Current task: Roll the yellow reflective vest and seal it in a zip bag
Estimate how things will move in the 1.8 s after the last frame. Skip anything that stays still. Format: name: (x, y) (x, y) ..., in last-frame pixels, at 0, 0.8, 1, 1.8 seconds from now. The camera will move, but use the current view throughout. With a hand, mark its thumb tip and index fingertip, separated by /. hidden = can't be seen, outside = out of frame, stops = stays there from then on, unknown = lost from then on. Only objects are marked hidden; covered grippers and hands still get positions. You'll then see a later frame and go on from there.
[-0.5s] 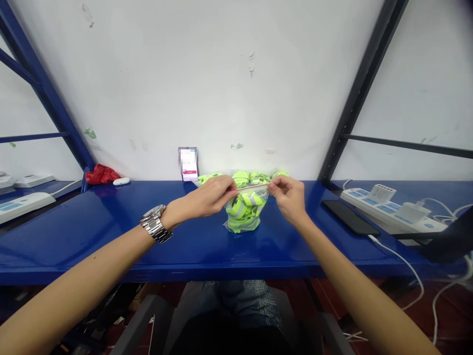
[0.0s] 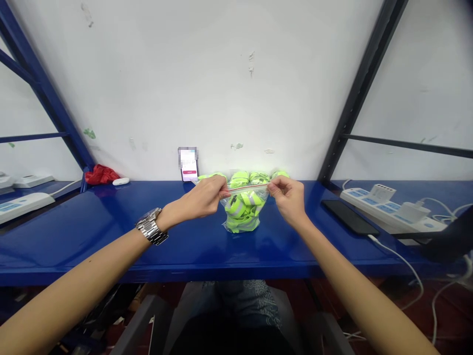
zip bag with yellow reflective vest: (244, 208) (240, 210) (236, 215) (170, 201)
left hand: (225, 192)/(221, 196) (239, 192)/(235, 196) (228, 192)/(232, 196) (181, 213)/(177, 205)
right hand: (268, 185)/(269, 191) (258, 186)/(259, 192) (254, 187)/(254, 194) (205, 197)/(205, 182)

